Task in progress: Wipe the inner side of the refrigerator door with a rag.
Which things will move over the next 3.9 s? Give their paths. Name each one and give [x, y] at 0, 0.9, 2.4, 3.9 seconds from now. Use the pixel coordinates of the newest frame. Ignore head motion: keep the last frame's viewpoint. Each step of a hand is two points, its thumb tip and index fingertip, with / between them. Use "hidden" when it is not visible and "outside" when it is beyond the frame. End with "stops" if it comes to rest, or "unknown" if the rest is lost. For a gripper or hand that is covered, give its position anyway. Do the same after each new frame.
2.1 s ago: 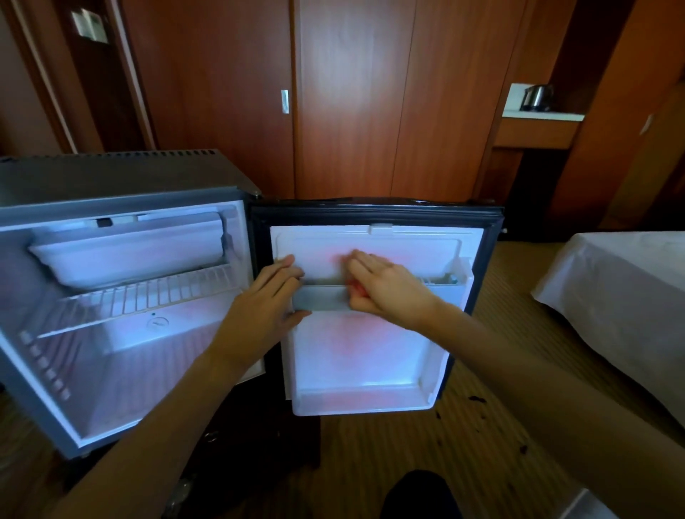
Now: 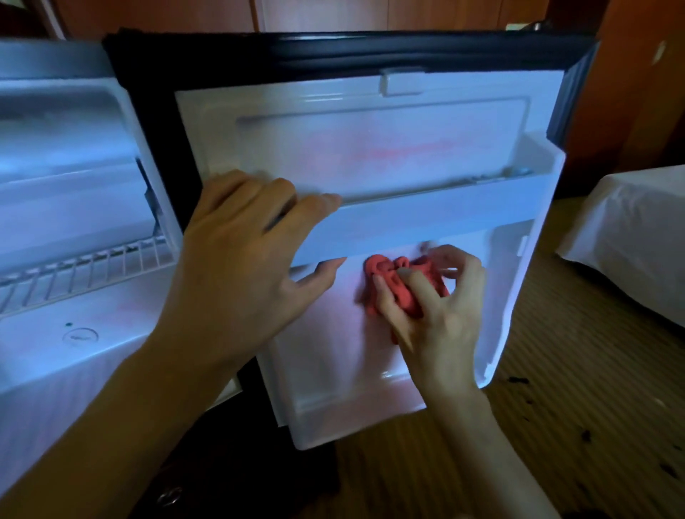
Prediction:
red rag: [401, 286] [418, 269] [325, 343] [443, 288]
left hand: [321, 237]/[311, 198] [332, 242]/[318, 193] [330, 251]/[312, 201] [332, 263]/[306, 207]
right hand: [386, 272]/[398, 271] [401, 273]/[410, 261] [312, 351]/[312, 337] [428, 289]/[431, 279]

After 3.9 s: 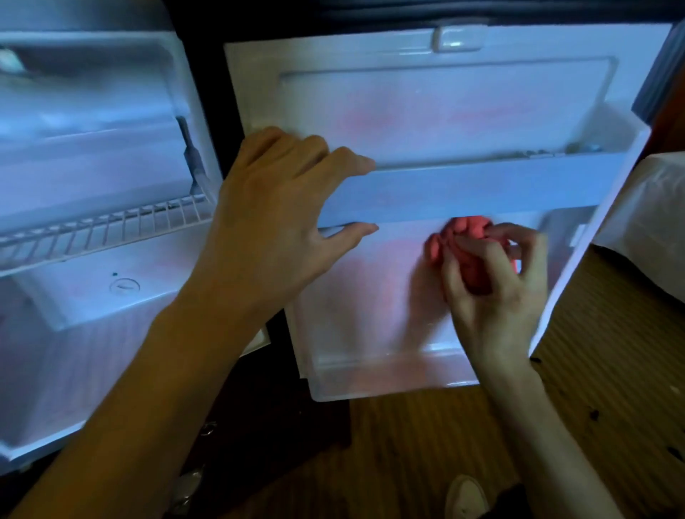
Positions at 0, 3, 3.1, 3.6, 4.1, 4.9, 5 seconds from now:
red rag: [469, 251] [366, 287] [406, 253] [359, 297] [352, 294] [435, 245] [420, 284]
right hand: [455, 252]/[457, 243] [352, 286]/[356, 283] [385, 247]/[391, 243] [356, 303]/[354, 301] [350, 311]/[341, 306] [410, 268]/[408, 259] [408, 291]/[402, 279]

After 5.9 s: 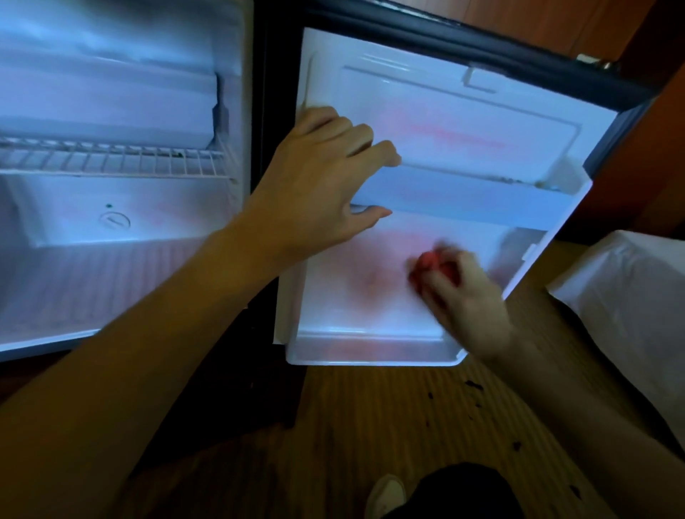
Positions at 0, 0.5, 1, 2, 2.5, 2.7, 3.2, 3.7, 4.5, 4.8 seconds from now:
red rag: [432, 271] [427, 282] [403, 246] [302, 298] [297, 331] [303, 298] [302, 339] [309, 312] [313, 295] [310, 313]
left hand: [383, 202]/[378, 150] [383, 203]/[380, 151] [385, 205]/[381, 153] [346, 200]/[364, 142] [346, 201]/[360, 148] [346, 200]/[361, 147] [353, 200]/[369, 144] [357, 200]/[372, 147] [362, 200]/[378, 146] [363, 200]/[378, 145]
right hand: [416, 281]/[416, 270] [409, 298]/[413, 286] [393, 255]/[393, 247] [304, 291]/[308, 270] [296, 327]/[297, 309] [301, 292]/[303, 273] [294, 340]/[298, 321] [302, 306]/[304, 290] [312, 288]/[312, 274] [306, 308]/[306, 292]

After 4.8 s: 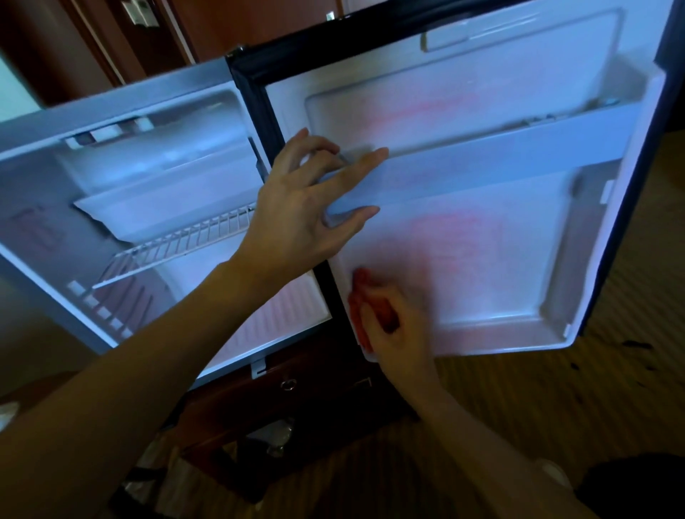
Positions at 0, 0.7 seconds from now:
red rag: [368, 309] [375, 323]
right hand: [363, 306]/[359, 292] [368, 321]/[366, 310]

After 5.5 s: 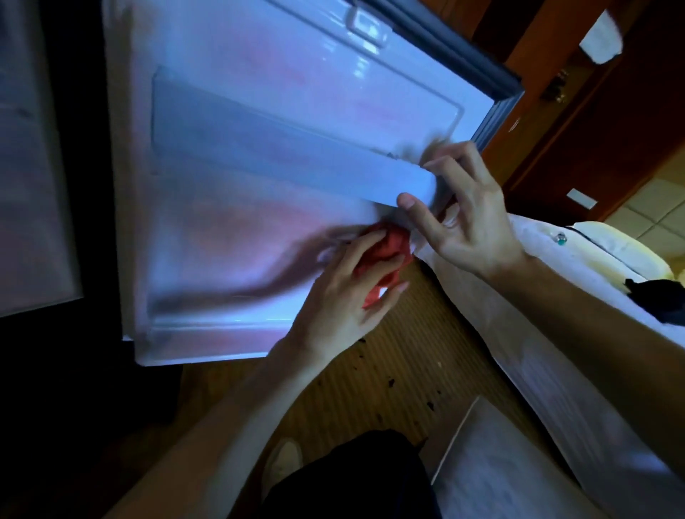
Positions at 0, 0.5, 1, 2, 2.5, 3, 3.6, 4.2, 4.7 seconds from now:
red rag: [384, 257] [385, 249] [390, 246] [348, 320] [356, 308] [378, 278] [377, 279] [378, 279] [394, 257]
left hand: [405, 278]/[403, 257] [390, 266]/[398, 252] [396, 251]/[400, 246] [349, 327]/[345, 324] [358, 314]/[355, 313] [378, 286]/[377, 287] [385, 283]/[385, 271] [384, 283]/[377, 278] [405, 253]/[402, 251]
right hand: [406, 188]/[423, 171] [410, 189]/[425, 178] stops

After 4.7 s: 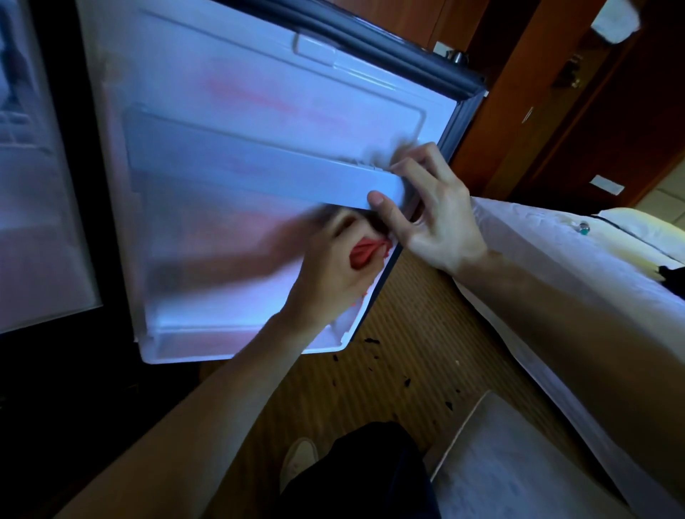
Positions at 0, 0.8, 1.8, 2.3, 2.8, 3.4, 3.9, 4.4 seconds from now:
red rag: [368, 253] [360, 276] [374, 258] [350, 305] [335, 323] [342, 309] [360, 277] [324, 327]
left hand: [378, 249]/[375, 246] [365, 277]/[362, 275] [384, 252]/[378, 256] [359, 304]/[356, 305] [347, 329]/[342, 325] [349, 306]/[343, 308] [364, 273]/[361, 277] [320, 338]/[325, 323]

